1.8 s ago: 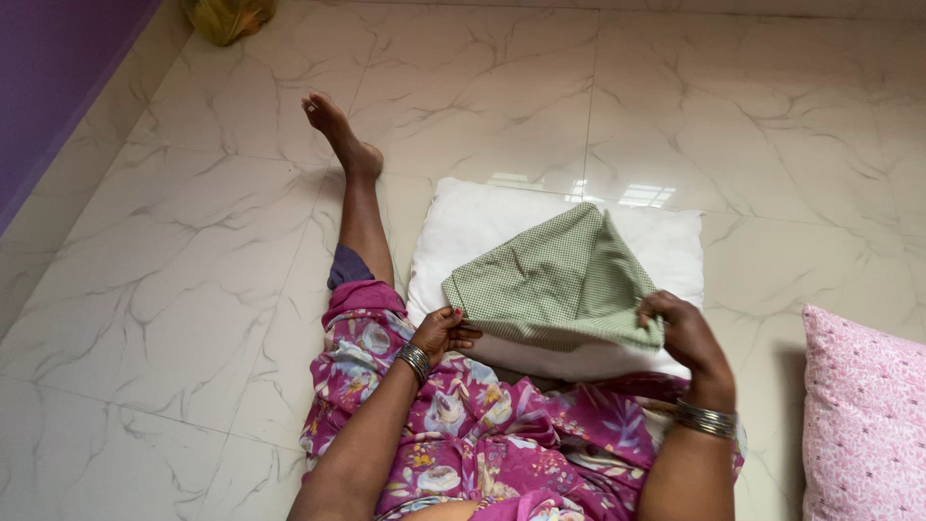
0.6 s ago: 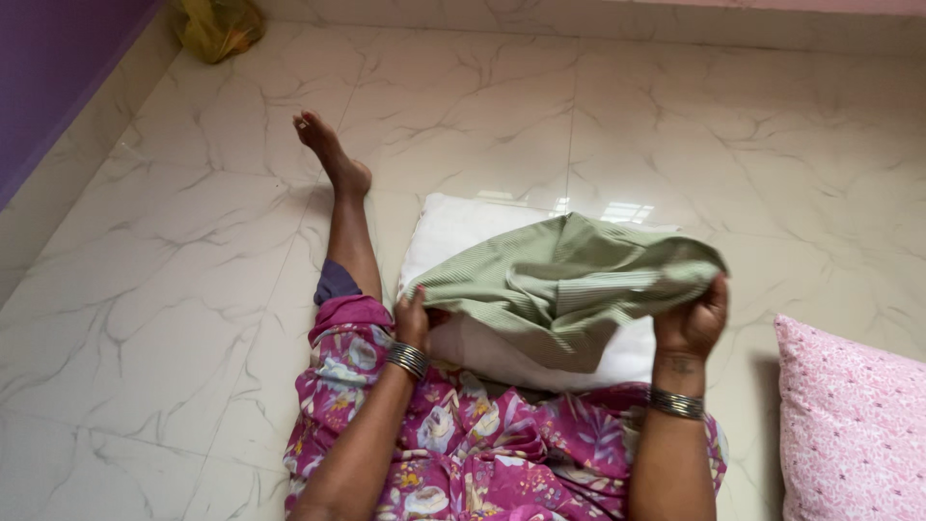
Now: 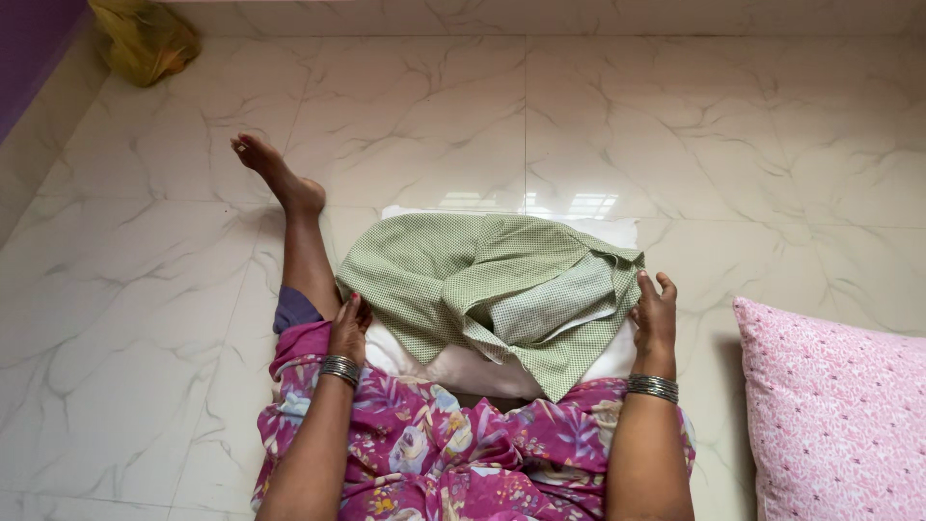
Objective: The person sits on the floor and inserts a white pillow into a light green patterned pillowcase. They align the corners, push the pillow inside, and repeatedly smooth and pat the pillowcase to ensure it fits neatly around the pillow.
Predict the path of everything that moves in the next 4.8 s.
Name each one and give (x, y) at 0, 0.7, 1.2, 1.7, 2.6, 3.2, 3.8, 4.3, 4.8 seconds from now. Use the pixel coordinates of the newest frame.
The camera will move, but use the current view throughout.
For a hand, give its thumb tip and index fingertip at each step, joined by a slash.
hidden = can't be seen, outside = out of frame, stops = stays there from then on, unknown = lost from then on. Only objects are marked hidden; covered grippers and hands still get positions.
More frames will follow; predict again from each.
light green checked pillowcase: (492, 289) (384, 243) (379, 265) (378, 258) (362, 276) (340, 256) (332, 260) (335, 274) (338, 264)
white pillow: (499, 307) (499, 307) (499, 307) (510, 300) (608, 275) (518, 326) (522, 310) (540, 297) (527, 296)
left hand: (354, 293)/(362, 290) (130, 204)/(91, 189) (364, 272)/(358, 261) (389, 274)/(378, 271) (430, 334)/(431, 320) (368, 302)/(368, 277) (389, 303)/(390, 292) (408, 319)/(418, 278) (401, 312)/(403, 279)
right hand: (641, 274)/(656, 278) (593, 273)/(617, 235) (489, 335)/(506, 287) (457, 353)/(467, 312) (602, 275)/(600, 254) (536, 338)/(520, 319) (504, 307)/(499, 285) (521, 275)/(521, 262) (433, 331)/(438, 286)

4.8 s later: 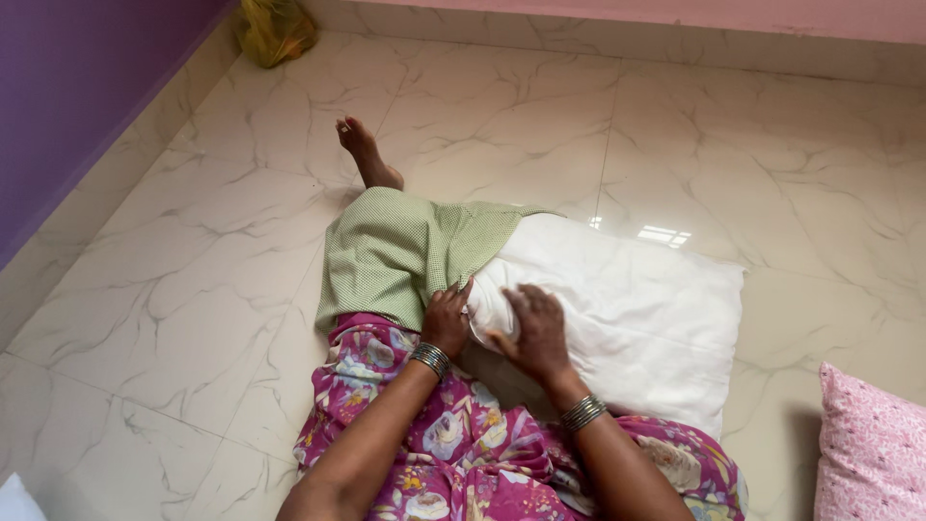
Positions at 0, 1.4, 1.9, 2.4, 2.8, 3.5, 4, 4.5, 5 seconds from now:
light green checked pillowcase: (412, 252) (415, 285) (422, 288) (421, 284) (433, 267) (473, 258) (467, 259) (475, 259) (509, 290)
white pillow: (608, 316) (598, 326) (604, 330) (601, 333) (624, 343) (621, 334) (612, 327) (620, 315) (614, 324)
left hand: (462, 309)/(470, 277) (512, 306)/(495, 263) (492, 291)/(494, 265) (507, 249)/(501, 240) (565, 230)/(554, 236) (621, 300)/(630, 273) (480, 342)/(469, 329) (513, 349)/(504, 358) (581, 408)/(569, 407)
right hand: (492, 333)/(507, 290) (484, 396)/(479, 375) (512, 267)/(549, 234) (520, 308)/(542, 277) (540, 336)/(538, 316) (595, 285)/(601, 259) (495, 378)/(491, 329) (521, 340)/(523, 326) (519, 316)/(518, 301)

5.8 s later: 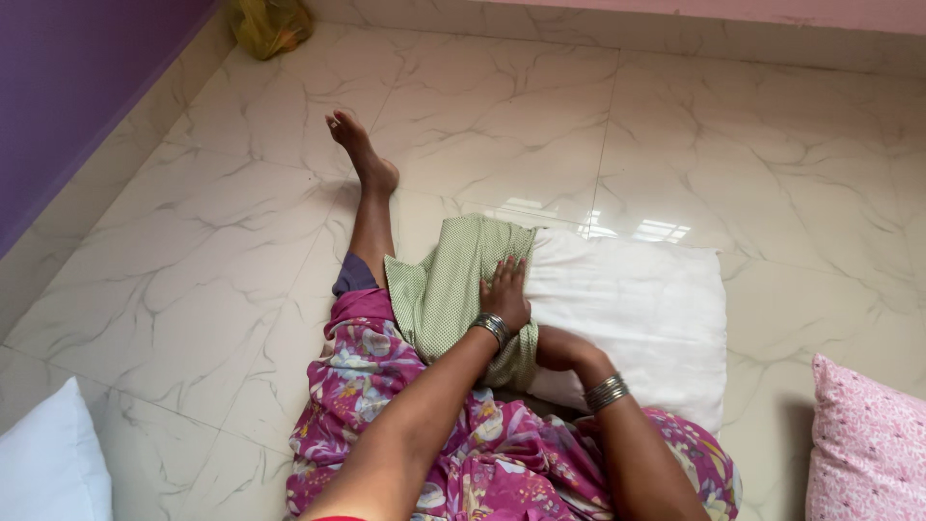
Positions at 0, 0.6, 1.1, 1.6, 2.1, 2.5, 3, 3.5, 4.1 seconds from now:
light green checked pillowcase: (463, 287) (462, 292) (461, 285) (482, 287) (507, 278) (509, 275) (507, 269) (508, 278) (514, 297)
white pillow: (586, 311) (593, 321) (612, 337) (608, 334) (599, 318) (598, 314) (595, 309) (594, 307) (601, 312)
left hand: (522, 302)/(523, 257) (511, 335)/(528, 295) (549, 265)/(534, 252) (618, 283)/(610, 289) (633, 319)/(643, 289) (515, 376)/(506, 356) (521, 359)/(514, 364) (568, 380)/(553, 380) (605, 442)/(582, 435)
right hand: (526, 347)/(509, 333) (559, 283)/(583, 261) (539, 321)/(564, 311) (538, 322)/(550, 308) (573, 299)/(598, 276) (557, 316)/(581, 284) (523, 368)/(524, 332) (533, 328)/(533, 312) (531, 306)/(534, 287)

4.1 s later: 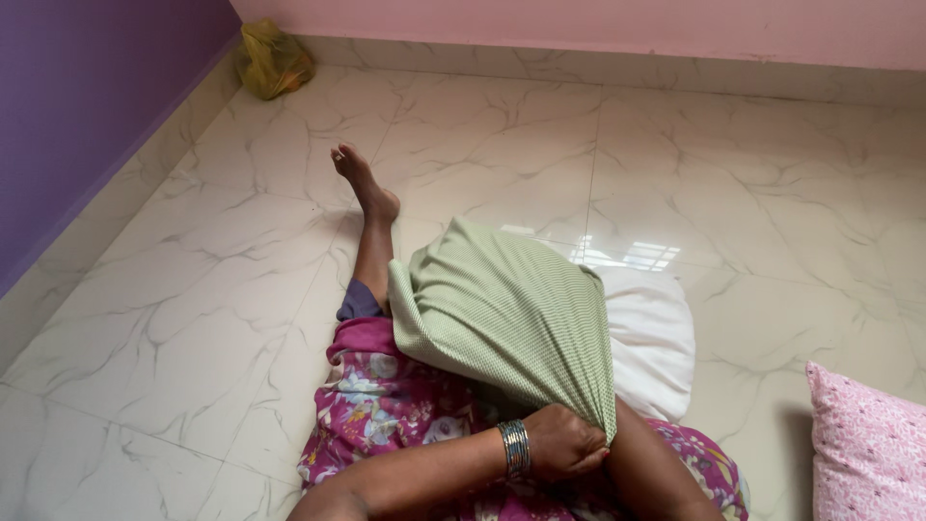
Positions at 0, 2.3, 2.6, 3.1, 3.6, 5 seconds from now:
light green checked pillowcase: (511, 316) (486, 286) (491, 276) (486, 283) (489, 287) (538, 309)
white pillow: (593, 330) (531, 382) (526, 377) (535, 387) (533, 390) (549, 377)
left hand: (605, 453)/(582, 449) (421, 258)/(416, 242) (488, 334)/(488, 323) (577, 340)/(572, 314) (635, 338)/(629, 338) (480, 402)/(488, 369)
right hand: (526, 326)/(528, 308) (549, 353)/(559, 322) (554, 353)/(579, 333) (584, 358)/(605, 353) (580, 361)/(592, 345) (602, 348)/(623, 325)

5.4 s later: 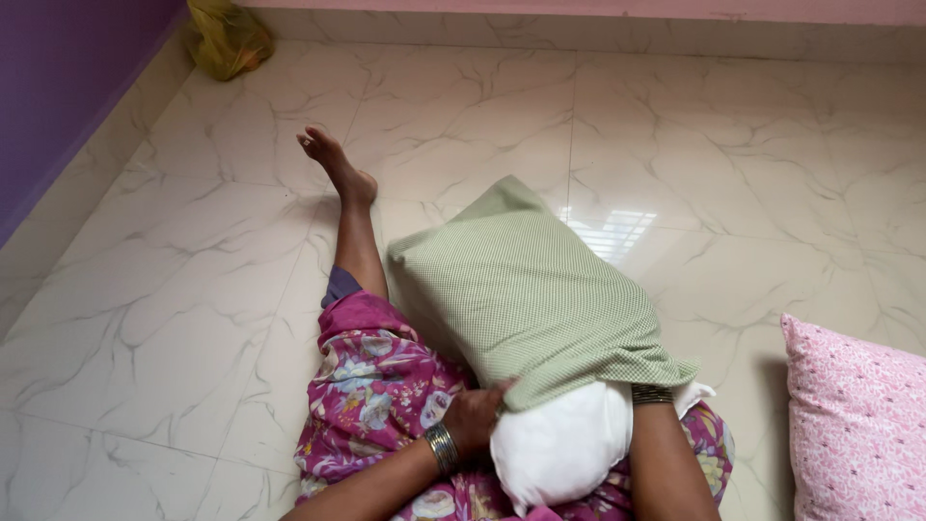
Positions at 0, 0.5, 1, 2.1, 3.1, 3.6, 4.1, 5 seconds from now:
light green checked pillowcase: (525, 297) (523, 273) (489, 237) (487, 251) (527, 231) (524, 234) (521, 240) (524, 230)
white pillow: (547, 355) (554, 345) (534, 313) (524, 299) (525, 277) (516, 277) (519, 273) (539, 270)
left hand: (503, 407)/(506, 374) (539, 340)/(526, 314) (638, 310)/(650, 282) (573, 358)/(568, 322) (573, 285)/(567, 277) (558, 286)/(548, 284) (435, 309)/(426, 311) (495, 284)/(501, 283)
right hand: (602, 313)/(619, 297) (570, 391)/(572, 356) (617, 363)/(608, 351) (620, 279)/(621, 271) (629, 337)/(615, 332) (605, 374)/(593, 365) (576, 388)/(582, 390) (516, 285)/(520, 284)

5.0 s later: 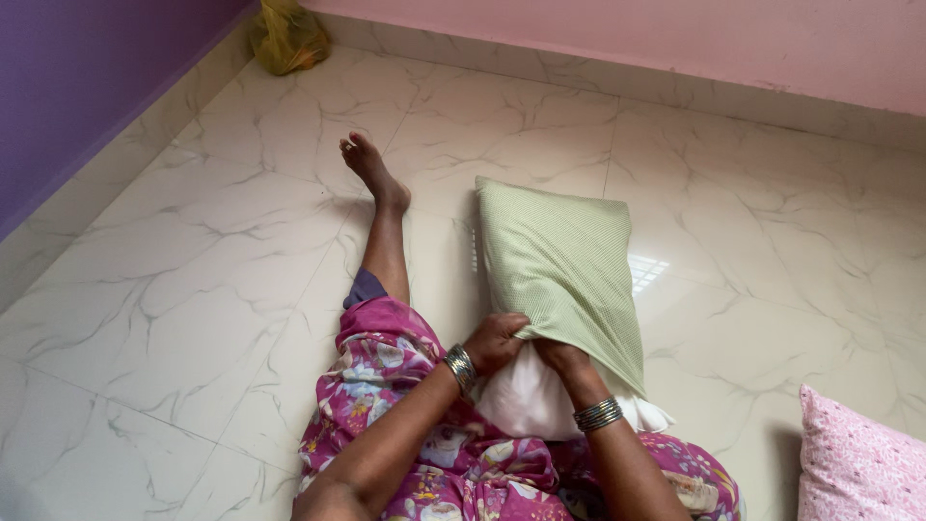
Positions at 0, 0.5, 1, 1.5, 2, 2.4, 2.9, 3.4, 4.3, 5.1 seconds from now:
light green checked pillowcase: (560, 281) (534, 296) (545, 321) (544, 318) (543, 310) (529, 299) (526, 296) (531, 282) (531, 291) (556, 271)
white pillow: (561, 318) (547, 327) (557, 338) (549, 332) (547, 325) (534, 317) (529, 317) (520, 288) (527, 301) (551, 276)
left hand: (523, 330)/(528, 329) (533, 403)/(522, 405) (559, 499)/(543, 495) (546, 400)/(545, 389) (547, 370)/(545, 335) (509, 327)/(521, 306) (596, 435)/(604, 401) (557, 362)/(554, 339) (463, 378)/(443, 354) (517, 362)/(511, 354)
right hand: (538, 331)/(542, 330) (497, 330)/(497, 327) (512, 305)/(510, 302) (551, 344)/(546, 340) (614, 354)/(604, 353) (617, 370)/(613, 374) (617, 366)/(617, 352) (600, 393)/(598, 394) (611, 392)/(618, 409) (672, 368)/(672, 364)

